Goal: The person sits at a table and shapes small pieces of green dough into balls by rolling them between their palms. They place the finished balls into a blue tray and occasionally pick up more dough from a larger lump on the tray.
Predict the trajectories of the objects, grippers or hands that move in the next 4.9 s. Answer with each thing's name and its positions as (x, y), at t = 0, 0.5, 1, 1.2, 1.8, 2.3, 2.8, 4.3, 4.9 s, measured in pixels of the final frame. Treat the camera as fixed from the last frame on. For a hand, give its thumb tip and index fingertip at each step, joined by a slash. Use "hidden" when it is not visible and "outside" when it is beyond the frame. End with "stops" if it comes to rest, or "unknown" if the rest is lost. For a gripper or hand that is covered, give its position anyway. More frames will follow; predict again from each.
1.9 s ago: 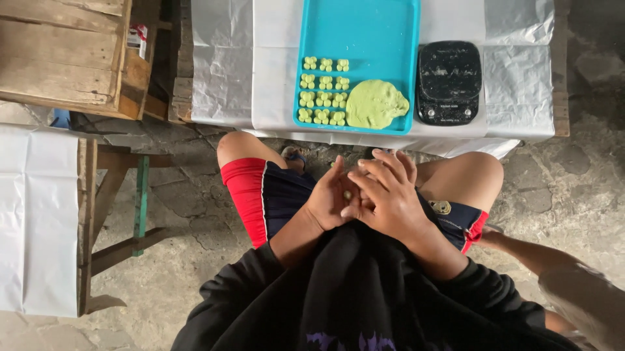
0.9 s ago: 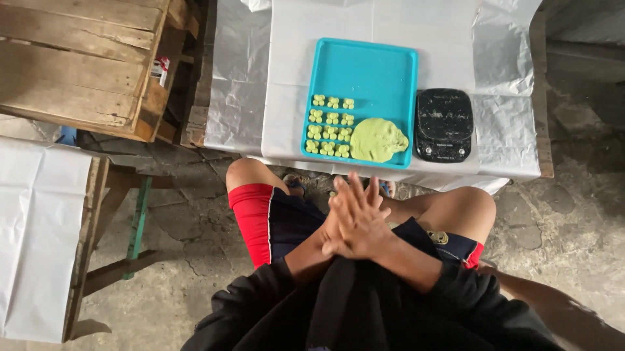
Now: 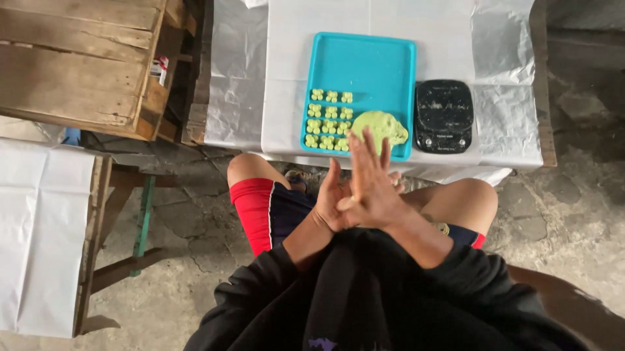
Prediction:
small green dough ball: hidden hidden hidden (349, 165) hidden hidden (335, 158) (315, 84) (311, 82)
left hand: (298, 180)/(337, 154) (299, 137)/(362, 132) (294, 114)/(369, 99) (301, 137)/(359, 100) (310, 129)/(372, 115) (311, 115)/(387, 108) (298, 121)/(365, 107) (277, 105)/(288, 102) (283, 103)/(291, 103)
right hand: (338, 207)/(352, 139) (307, 209)/(321, 140) (308, 185)/(315, 102) (358, 154)/(363, 67) (312, 201)/(323, 120) (305, 191)/(318, 110) (364, 129)/(367, 72) (317, 85)/(316, 81) (316, 81)/(312, 81)

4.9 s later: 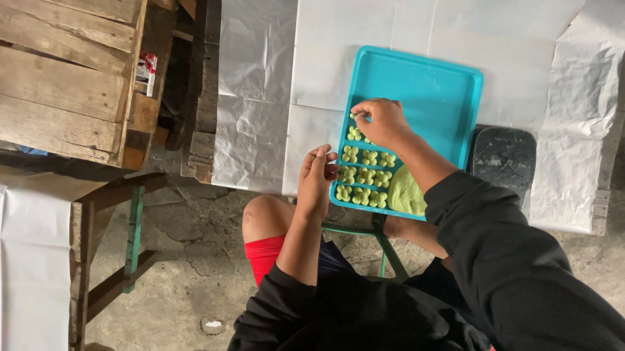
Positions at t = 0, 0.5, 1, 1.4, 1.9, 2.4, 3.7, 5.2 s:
small green dough ball: hidden hidden hidden hidden hidden hidden (392, 271) outside
left hand: (321, 151)/(329, 147) (324, 151)/(332, 148) (326, 151)/(333, 147) (325, 151)/(332, 147) (421, 203)/(417, 167) (440, 201)/(449, 177) (398, 270)/(402, 249) outside
right hand: (360, 115)/(354, 113) (360, 117)/(356, 115) (355, 119)/(353, 109) (355, 112)/(353, 101) (443, 175)/(446, 156) (435, 201)/(438, 200) (425, 292)/(432, 276) outside

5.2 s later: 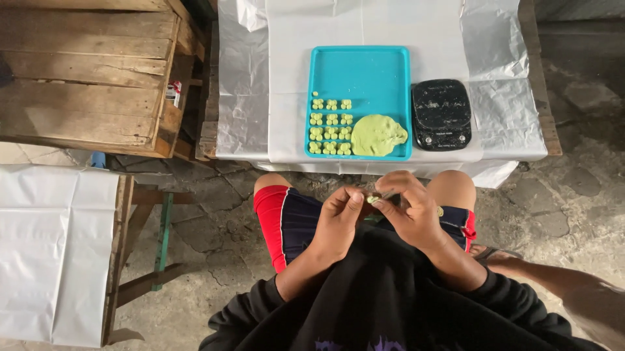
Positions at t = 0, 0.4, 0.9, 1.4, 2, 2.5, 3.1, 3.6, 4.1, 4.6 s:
left hand: (361, 189)/(367, 197) (371, 193)/(381, 197) (368, 196)/(374, 187) (365, 198)/(371, 201) (370, 205)/(376, 198) (367, 198)/(366, 194) (374, 207)/(372, 207) (378, 204)/(371, 203) (366, 198)/(364, 197) (372, 207)/(371, 200)
right hand: (376, 198)/(377, 186) (378, 188)/(375, 191) (379, 196)/(378, 197) (378, 200)/(379, 196) (378, 205)/(376, 202) (376, 204)/(376, 199) (380, 203)/(377, 198) (380, 202)/(378, 198) (376, 205)/(377, 198) (385, 200)/(387, 195)

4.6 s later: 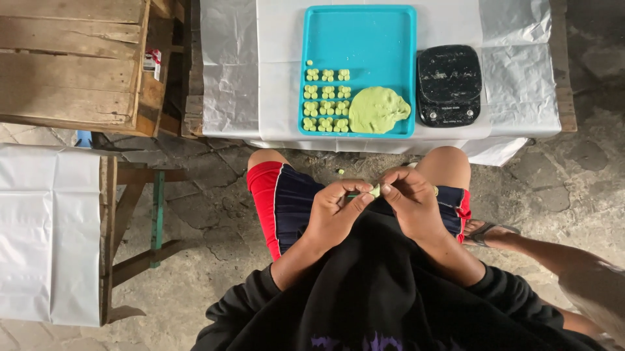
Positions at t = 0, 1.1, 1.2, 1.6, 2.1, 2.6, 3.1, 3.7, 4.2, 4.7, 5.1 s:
small green dough ball: (375, 191) (372, 203) (372, 208) (368, 191) hidden hidden hidden hidden hidden hidden (355, 194)
left hand: (368, 194)/(367, 187) (367, 197)/(367, 199) (373, 203)/(367, 201) (375, 189)/(377, 186) (378, 195)/(388, 190) (316, 176)/(376, 148) (301, 163)/(354, 135) (318, 155)/(387, 145) (322, 155)/(387, 143) (302, 182)/(352, 135) (318, 154)/(382, 136)
right hand: (383, 186)/(385, 181) (376, 202)/(378, 186) (372, 210)/(370, 197) (371, 189)/(378, 189) (399, 187)/(385, 162) (343, 294)/(317, 225) (317, 250)/(311, 181) (320, 231)/(325, 153) (324, 214)/(337, 143) (327, 232)/(333, 162) (374, 171)/(373, 101)

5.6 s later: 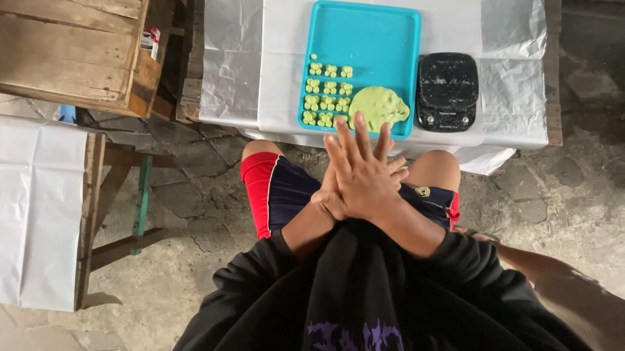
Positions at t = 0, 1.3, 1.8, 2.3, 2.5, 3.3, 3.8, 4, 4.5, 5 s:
small green dough ball: hidden (340, 167) (354, 124) (349, 105) (351, 101) (343, 89) (328, 49) (323, 54) (321, 55) (319, 57)
left hand: (318, 130)/(389, 132) (297, 121)/(367, 108) (307, 82)/(378, 71) (316, 67)/(383, 57) (317, 62)/(383, 54) (316, 57)/(367, 57) (311, 57)/(309, 53) (308, 62)/(310, 51) (313, 60)/(313, 59) (328, 74)/(327, 60)
right hand: (314, 198)/(331, 131) (381, 127)/(375, 57) (341, 182)/(345, 124) (353, 148)/(361, 98) (349, 145)/(359, 95) (343, 113)/(343, 88) (330, 57)/(326, 48) (323, 61)/(323, 54) (320, 64)/(322, 58) (377, 69)/(378, 57)

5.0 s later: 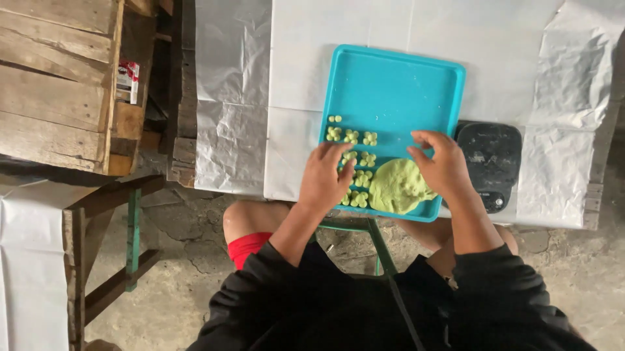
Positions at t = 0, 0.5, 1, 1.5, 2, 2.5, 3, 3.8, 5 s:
small green dough piece: hidden hidden (434, 206) (498, 178) (401, 259) (391, 335) (374, 310) (352, 279) hidden
left hand: (352, 161)/(352, 145) (415, 213)/(428, 177) (418, 202)/(432, 183) (431, 210)/(432, 179) (405, 265)/(412, 258) (400, 342)/(397, 305) (383, 302)/(383, 296) (346, 280)/(358, 281) (379, 288)/(379, 287)
right hand: (410, 151)/(413, 137) (414, 203)/(422, 188) (441, 212)/(439, 204) (479, 189)/(497, 175) (444, 290)/(451, 271) outside/(398, 340) (387, 318)/(385, 313) (416, 193)/(423, 193) (377, 300)/(375, 293)

